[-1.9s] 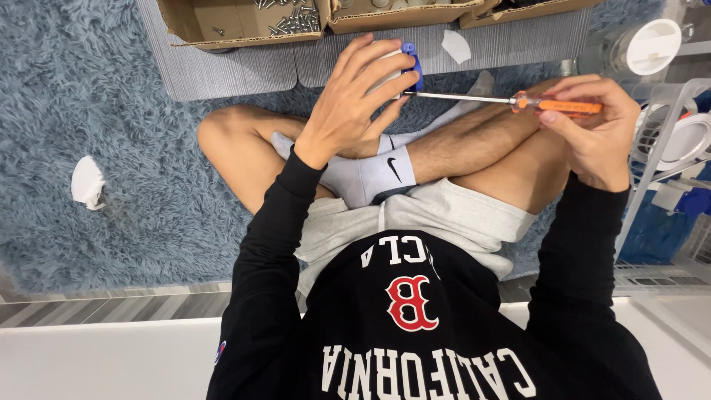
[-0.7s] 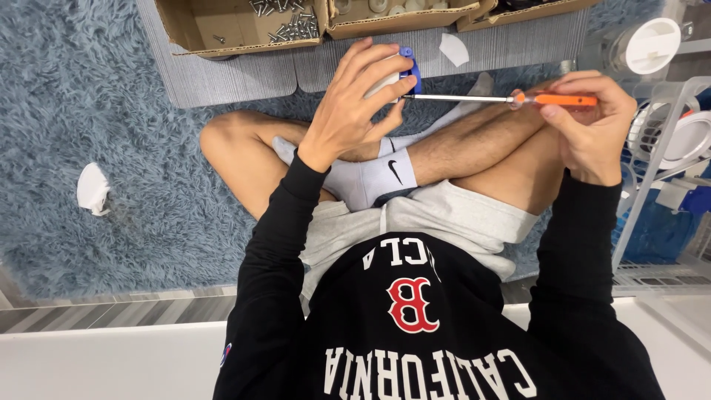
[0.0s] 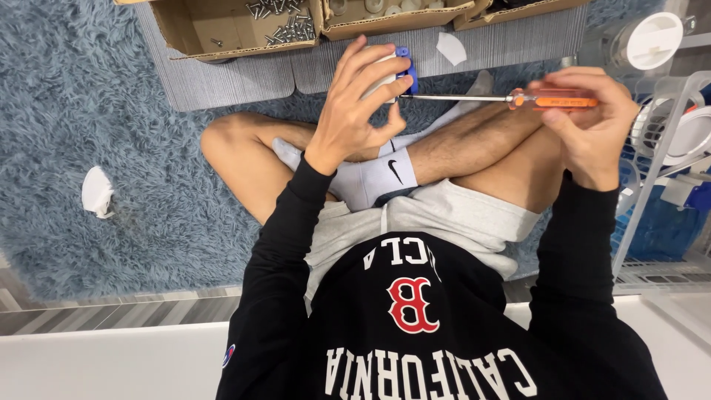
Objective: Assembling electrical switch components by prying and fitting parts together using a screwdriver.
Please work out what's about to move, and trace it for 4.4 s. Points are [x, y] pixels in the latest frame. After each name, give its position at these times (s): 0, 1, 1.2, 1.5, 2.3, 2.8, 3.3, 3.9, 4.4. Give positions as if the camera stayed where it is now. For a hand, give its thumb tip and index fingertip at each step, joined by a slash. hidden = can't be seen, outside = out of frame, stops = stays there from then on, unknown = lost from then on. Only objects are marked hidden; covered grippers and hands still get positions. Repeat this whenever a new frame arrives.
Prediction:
orange-handled screwdriver: [504, 99] [503, 101] [502, 103] [510, 100] [499, 108] [504, 102] [505, 102] [562, 106] [595, 119]
left hand: [397, 100]/[411, 84] [399, 99]/[413, 85] [399, 99]/[413, 85] [398, 101]/[413, 87] [398, 102]/[413, 89] [403, 100]/[409, 91] [392, 92]/[400, 86] [419, 165]/[409, 161] outside
right hand: [555, 109]/[560, 83] [540, 116]/[568, 87] [554, 95]/[549, 85] [547, 115]/[572, 89] [552, 96]/[546, 93] [545, 115]/[557, 104] [548, 124]/[558, 114] [586, 117]/[588, 108] [606, 140]/[602, 121]

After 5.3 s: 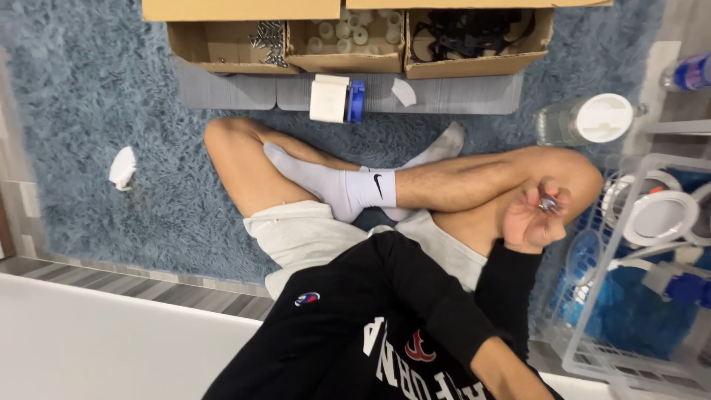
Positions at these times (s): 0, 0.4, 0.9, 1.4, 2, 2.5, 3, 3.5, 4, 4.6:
orange-handled screwdriver: [549, 203] [441, 187] [370, 136] [352, 141] [358, 145] stops
left hand: outside outside/[494, 377] [363, 177]/[328, 193] [347, 166]/[319, 185] [313, 153]/[309, 184] [338, 181]/[329, 223] [306, 258]/[303, 274] [320, 253]/[317, 258] [315, 244]/[320, 252] [311, 259]/[325, 221]
right hand: [564, 211]/[566, 201] [473, 197]/[475, 191] [376, 139]/[384, 134] [369, 144]/[384, 148] [360, 170]/[389, 184] [339, 241]/[355, 251] [323, 258]/[291, 260] [302, 280]/[312, 264] [274, 266]/[297, 253] [336, 255]/[326, 245]

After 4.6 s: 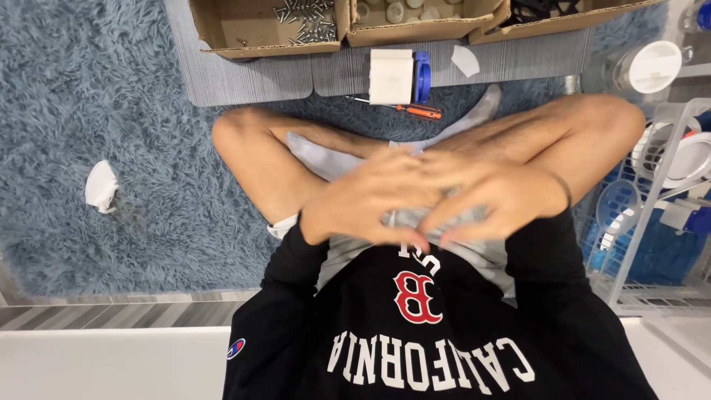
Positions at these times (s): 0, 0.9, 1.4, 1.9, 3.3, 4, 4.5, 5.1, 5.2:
orange-handled screwdriver: [397, 107] [397, 107] [397, 107] [397, 107] [397, 107] [395, 100] [399, 111] [419, 157] [423, 168]
blue lidded socket with black core: [421, 77] [431, 99] [417, 156] [415, 168] [388, 161] [376, 161] [348, 165] [325, 147] [323, 146]
left hand: [424, 248]/[433, 203] [401, 127]/[404, 113] [399, 164]/[407, 125] [407, 179]/[417, 136] [377, 169]/[376, 135] [358, 166]/[373, 129] [360, 186]/[336, 152] [340, 155]/[327, 126] [340, 152]/[325, 126]
right hand: [450, 239]/[437, 230] [428, 122]/[443, 91] [415, 177]/[426, 131] [419, 189]/[423, 151] [513, 84]/[511, 81] [410, 115]/[410, 95] [415, 125]/[418, 104] [438, 174]/[423, 153] [444, 185]/[429, 163]

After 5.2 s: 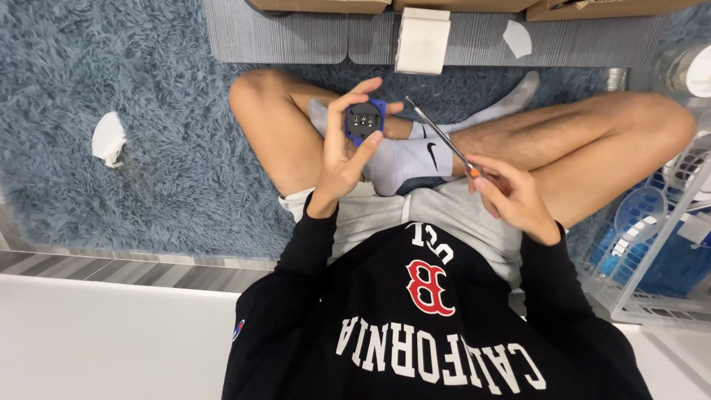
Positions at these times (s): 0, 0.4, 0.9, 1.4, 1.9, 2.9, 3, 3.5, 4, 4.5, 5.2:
orange-handled screwdriver: [461, 157] [448, 182] [459, 178] [461, 179] [460, 178] [462, 184] [465, 183] [468, 186] [472, 184] [453, 185] [478, 178]
blue lidded socket with black core: [363, 121] [371, 131] [380, 140] [386, 134] [390, 132] [399, 132] [394, 128] [388, 119] [411, 128] [408, 122] [387, 112]
left hand: [381, 130]/[367, 99] [400, 140]/[362, 120] [409, 141]/[403, 129] [416, 132]/[409, 123] [421, 130]/[412, 117] [432, 132]/[425, 121] [426, 125]/[417, 113] [427, 124]/[406, 101] [440, 136]/[432, 111] [433, 120]/[429, 104] [419, 121]/[402, 91]
right hand: [480, 178]/[469, 152] [467, 203]/[456, 185] [475, 194]/[464, 181] [475, 199]/[466, 183] [475, 197]/[466, 184] [479, 208]/[471, 190] [481, 205]/[474, 186] [484, 207]/[477, 191] [486, 204]/[479, 188] [478, 205]/[464, 184] [494, 206]/[488, 181]

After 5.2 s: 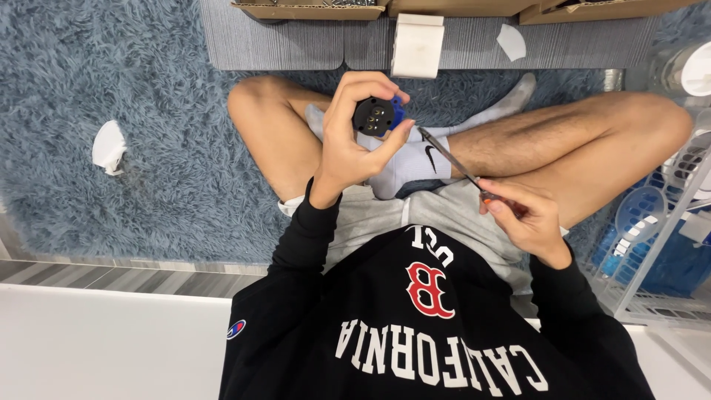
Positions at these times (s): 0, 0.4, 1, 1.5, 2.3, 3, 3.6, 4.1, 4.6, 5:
orange-handled screwdriver: [472, 179] [466, 179] [459, 181] [457, 174] [456, 174] [455, 170] [465, 168] [463, 173] [453, 176] [456, 124]
blue lidded socket with black core: [378, 116] [380, 118] [386, 120] [392, 119] [389, 122] [383, 118] [387, 120] [393, 127] [385, 121] [387, 116]
left hand: [410, 124]/[391, 95] [399, 131]/[394, 100] [393, 143]/[400, 102] [398, 137]/[412, 103] [396, 133]/[410, 106] [393, 130]/[403, 102] [395, 134]/[408, 106] [401, 140]/[415, 115] [397, 131]/[404, 107] [402, 136]/[395, 81]
right hand: [489, 206]/[482, 182] [475, 202]/[477, 178] [473, 202]/[472, 180] [473, 194]/[468, 177] [471, 197]/[469, 179] [479, 193]/[470, 172] [475, 192]/[475, 173] [473, 194]/[472, 176] [477, 186]/[459, 170] [459, 147]/[453, 117]

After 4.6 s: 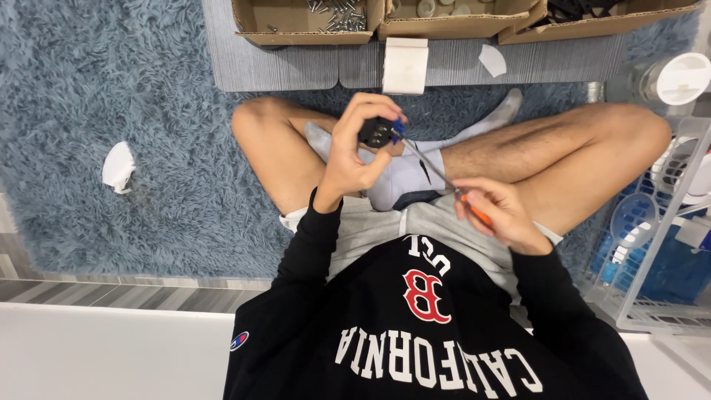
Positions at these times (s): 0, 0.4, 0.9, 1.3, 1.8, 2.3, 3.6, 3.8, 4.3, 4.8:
orange-handled screwdriver: [451, 186] [452, 136] [433, 93] stops
blue lidded socket with black core: [381, 131] [383, 127] [409, 144] [441, 157] [446, 169] [449, 169] [443, 155] [442, 157] [445, 156] [445, 150]
left hand: [393, 140]/[397, 117] [398, 145]/[389, 94] [422, 168]/[411, 124] [429, 165]/[439, 139] [425, 154]/[450, 150] [432, 162]/[454, 159] [426, 142]/[449, 138] [426, 149]/[447, 138] [456, 173]/[453, 130] [439, 160]/[437, 121]
right hand: [473, 193]/[455, 178] [454, 156]/[447, 128] [430, 127]/[427, 113] [425, 180]/[460, 133] [431, 191]/[458, 143] [504, 140]/[474, 146] [428, 177]/[465, 134] [426, 176]/[461, 133] [463, 159]/[464, 134] [463, 161]/[465, 135]

